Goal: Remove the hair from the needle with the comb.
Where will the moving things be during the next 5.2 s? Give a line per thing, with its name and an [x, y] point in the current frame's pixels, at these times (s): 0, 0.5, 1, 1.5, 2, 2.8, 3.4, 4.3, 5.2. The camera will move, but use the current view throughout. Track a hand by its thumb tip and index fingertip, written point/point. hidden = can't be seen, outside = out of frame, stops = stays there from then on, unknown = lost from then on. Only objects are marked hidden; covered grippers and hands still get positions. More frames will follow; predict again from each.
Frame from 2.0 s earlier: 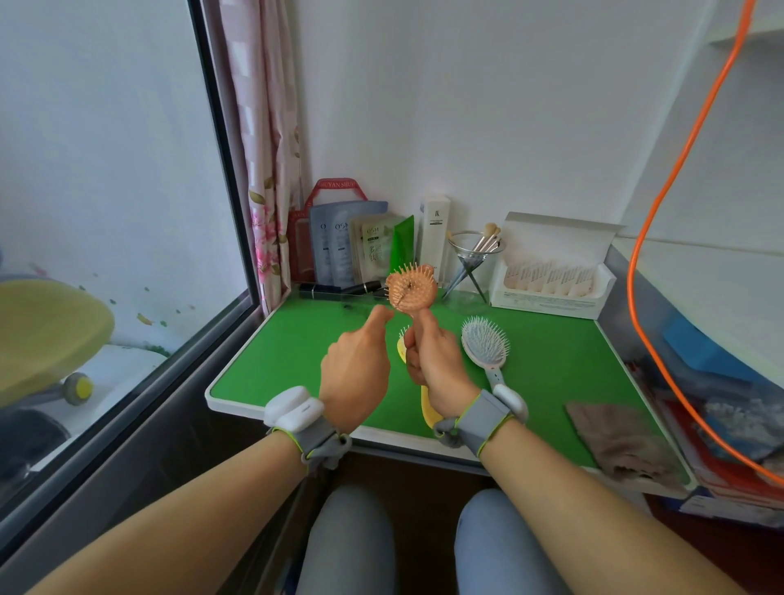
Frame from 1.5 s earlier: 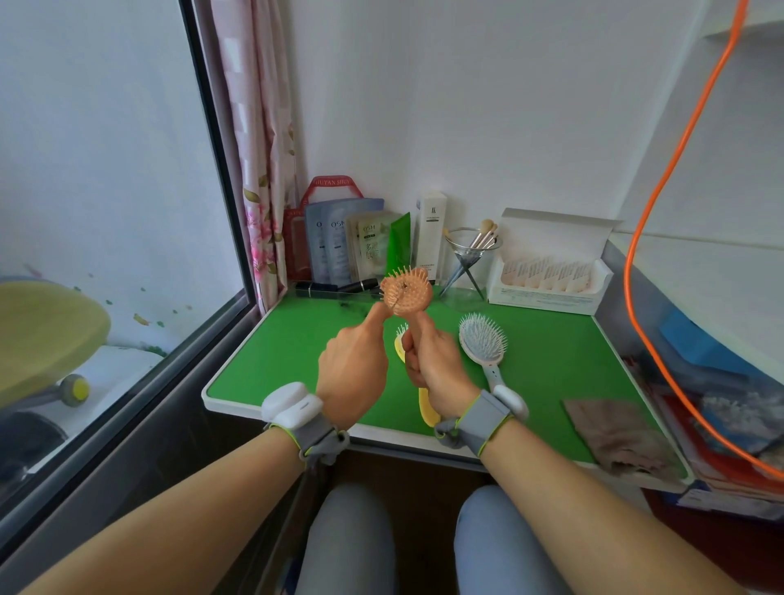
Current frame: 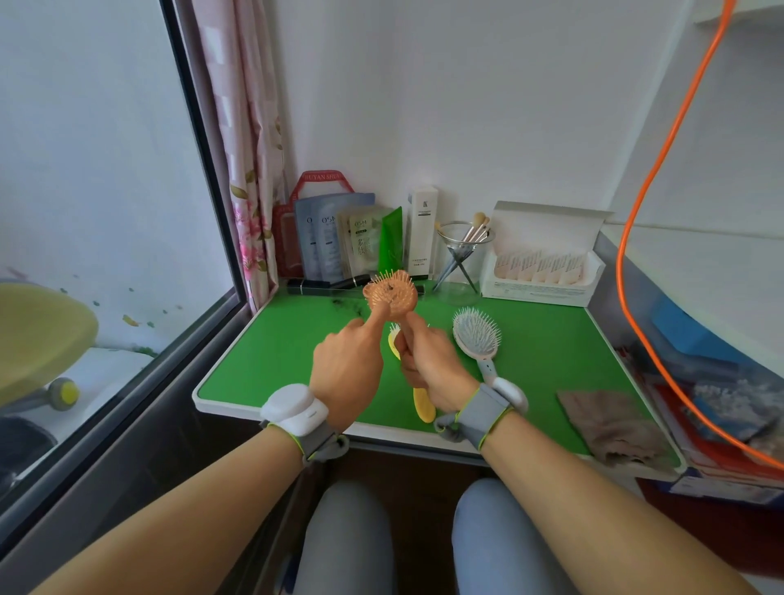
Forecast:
wooden bear-shaped hairbrush: [394, 302] [405, 294] [385, 304] [384, 310] [403, 296] [389, 301] [383, 308] [392, 301] [373, 314]
pink needle-tail comb: [391, 302] [387, 300] [384, 267] [380, 231] [388, 292] [380, 246] [373, 202] [385, 302] [355, 198]
left hand: [360, 335]/[383, 307] [352, 337]/[373, 309] [349, 322]/[378, 270] [352, 278]/[370, 230] [365, 323]/[373, 275] [366, 309]/[380, 272] [358, 237]/[367, 199] [375, 328]/[381, 279] [336, 233]/[347, 190]
right hand: [406, 315]/[401, 347] [416, 307]/[403, 336] [394, 316]/[392, 350] [397, 322]/[391, 355] [412, 309]/[396, 335] [390, 318]/[377, 362] [382, 325]/[371, 357] [396, 318]/[385, 349] [378, 333]/[361, 363]

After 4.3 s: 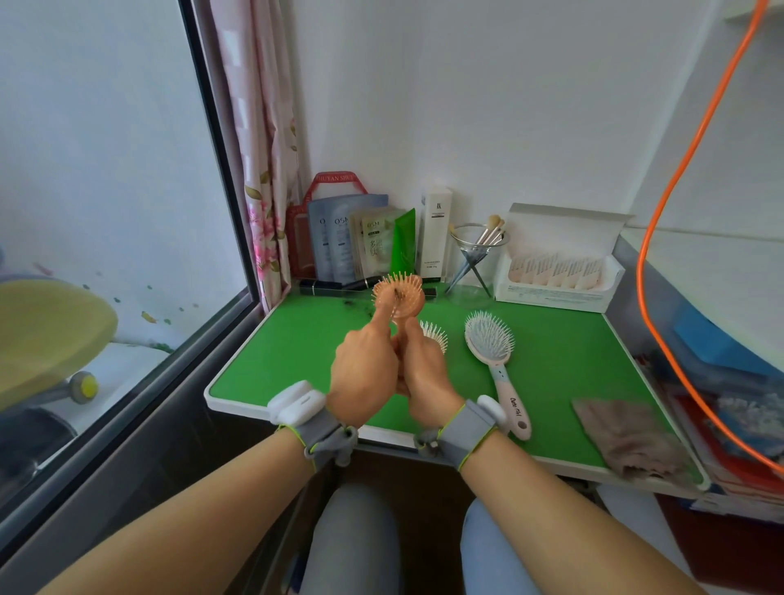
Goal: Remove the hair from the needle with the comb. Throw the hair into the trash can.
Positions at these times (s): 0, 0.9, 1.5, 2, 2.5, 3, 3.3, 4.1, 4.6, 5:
wooden bear-shaped hairbrush: [403, 303] [384, 316] [364, 347] [354, 366] [361, 364] stops
pink needle-tail comb: [396, 304] [367, 200] [339, 261] [339, 272] [279, 432] [263, 421] [263, 413] [289, 409] [276, 417] [276, 419]
left hand: [386, 331]/[393, 281] [348, 234]/[360, 192] [314, 299]/[334, 253] [318, 304]/[335, 266] [332, 284]/[346, 258] [331, 286]/[342, 252] [316, 285]/[315, 257] [328, 298]/[329, 295] [319, 305]/[322, 307] [311, 311]/[312, 309]
right hand: [407, 321]/[395, 352] [389, 336]/[371, 366] [368, 350]/[369, 374] [357, 349]/[364, 364] [342, 285]/[338, 269] [354, 262]/[356, 249] [379, 280]/[380, 270] [368, 265]/[381, 282] [381, 264]/[373, 281] [388, 265]/[383, 274]

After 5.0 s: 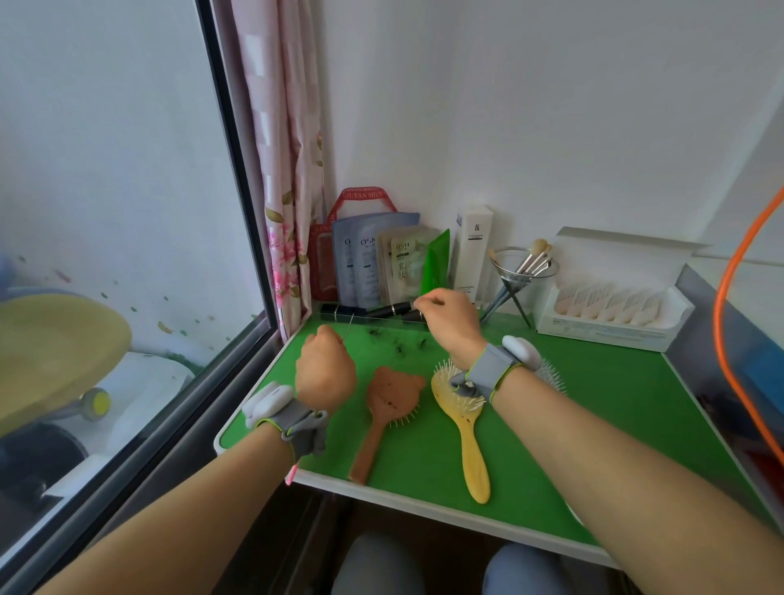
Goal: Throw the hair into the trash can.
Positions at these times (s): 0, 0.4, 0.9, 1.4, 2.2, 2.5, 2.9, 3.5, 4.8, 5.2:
pink needle-tail comb: [292, 474] hidden hidden hidden hidden hidden hidden hidden [328, 441] hidden
dark hair clumps: [396, 339] [396, 339] [396, 339] [396, 339] [401, 342] [399, 342] [399, 340] [418, 304] [724, 470] outside
left hand: [333, 348]/[334, 344] [302, 365]/[301, 352] [307, 367]/[309, 352] [373, 339]/[356, 323] [401, 362]/[388, 320] [401, 370]/[386, 331] [398, 359]/[401, 344] [422, 327]/[419, 311] [759, 541]/[754, 501] outside
right hand: [420, 296]/[414, 306] [408, 308]/[404, 318] [401, 314]/[397, 323] [404, 350]/[423, 339] [409, 368]/[427, 330] [404, 367]/[419, 332] [408, 354]/[400, 345] [423, 326]/[418, 309] [781, 545]/[752, 501] outside

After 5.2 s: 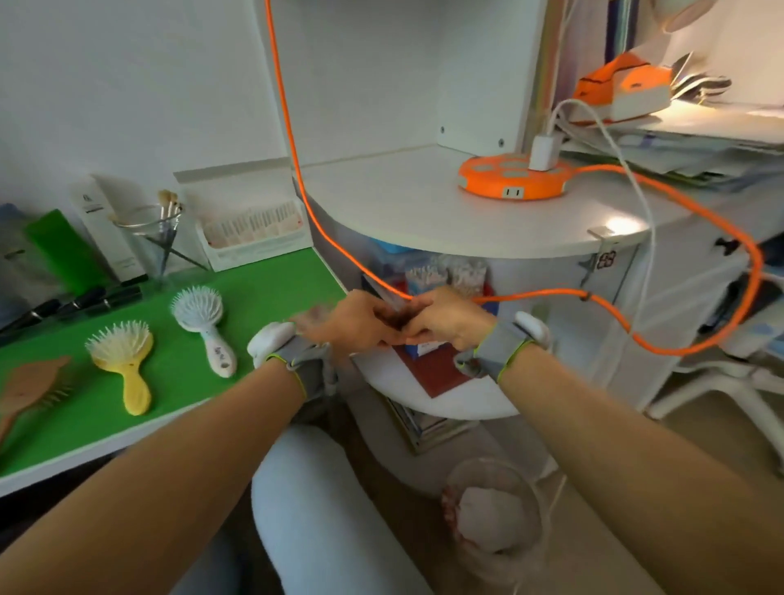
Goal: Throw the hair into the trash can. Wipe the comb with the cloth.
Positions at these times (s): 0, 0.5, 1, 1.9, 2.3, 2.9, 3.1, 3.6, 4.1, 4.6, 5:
dark hair clumps: [401, 318] [477, 411] [502, 478] [494, 530] [494, 530] [494, 530] [494, 530] [494, 530] [494, 530] hidden hidden
left hand: [399, 343]/[397, 332] [487, 434]/[485, 423] [519, 489]/[515, 486] [492, 480]/[495, 469] [488, 474]/[497, 470] [482, 448]/[498, 452] [473, 434]/[491, 437] [416, 389]/[442, 389] [330, 333]/[348, 325] [302, 325]/[301, 313] [299, 301]/[305, 301]
right hand: [407, 339]/[397, 327] [496, 429]/[487, 414] [521, 488]/[514, 479] [536, 486]/[531, 481] [534, 486]/[529, 476] [505, 446]/[502, 446] [501, 433]/[498, 436] [450, 371]/[446, 374] [367, 310]/[371, 318] [323, 292]/[315, 296] [308, 293]/[292, 286]

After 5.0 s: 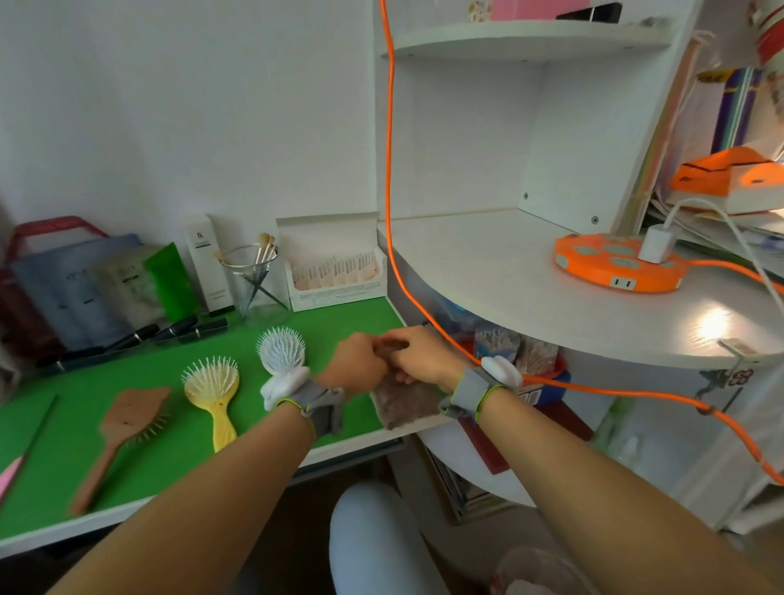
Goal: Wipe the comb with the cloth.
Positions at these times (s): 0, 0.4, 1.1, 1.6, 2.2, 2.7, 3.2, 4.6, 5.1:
brownish-gray cloth: [402, 390] [369, 343] [259, 365] [240, 375] [244, 362] [262, 338] [274, 328] [278, 319] [286, 330]
white oval hairbrush: [282, 352] [282, 352] [282, 352] [296, 372] [291, 352] [298, 310] [302, 293] [277, 296] [276, 299]
left hand: [380, 361]/[385, 360] [379, 322]/[372, 330] [230, 322]/[242, 332] [220, 337]/[234, 349] [228, 326]/[235, 340] [248, 319]/[246, 333] [264, 314]/[261, 328] [282, 317]/[284, 307] [293, 333]/[297, 318]
right hand: [389, 353]/[373, 343] [388, 319]/[391, 318] [306, 372]/[316, 381] [288, 404]/[306, 402] [285, 372]/[293, 377] [319, 301]/[303, 341] [330, 290]/[307, 329] [303, 301]/[286, 344] [305, 304]/[274, 342]

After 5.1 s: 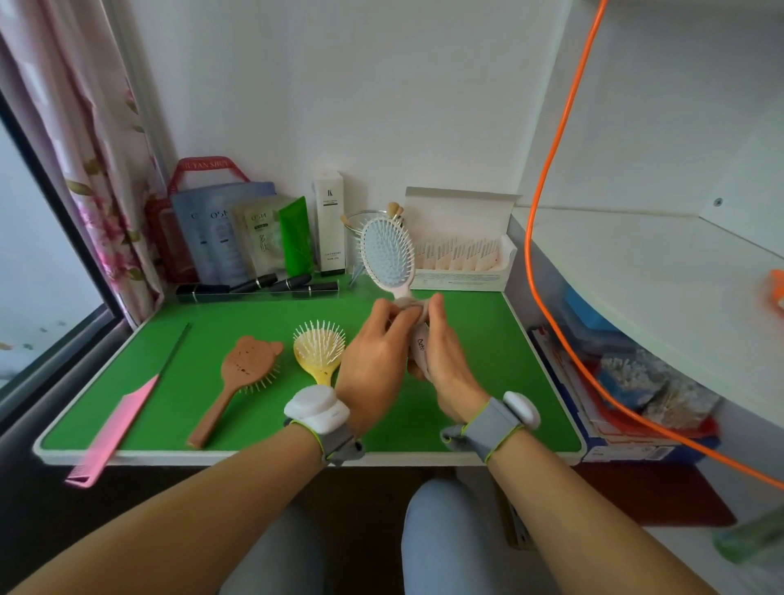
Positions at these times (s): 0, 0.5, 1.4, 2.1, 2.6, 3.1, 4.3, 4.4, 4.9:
brownish-gray cloth: [413, 319] [418, 314] [389, 327] [418, 295] [413, 294] [418, 288] [379, 236] [380, 233] [400, 274]
white oval hairbrush: [396, 276] [398, 281] [420, 289] [418, 281] [426, 287] [418, 293] [407, 302] [405, 302] [408, 295]
left hand: [420, 324]/[422, 306] [419, 325]/[424, 303] [378, 315]/[379, 304] [411, 303]/[415, 285] [405, 304]/[405, 295] [423, 310]/[414, 281] [378, 254]/[375, 229] [374, 243]/[375, 226] [398, 297]/[403, 262]
right hand: [433, 291]/[390, 324] [435, 294]/[395, 332] [431, 308]/[422, 339] [422, 316]/[411, 337] [433, 319]/[409, 334] [435, 328]/[419, 348] [425, 330]/[404, 345] stops

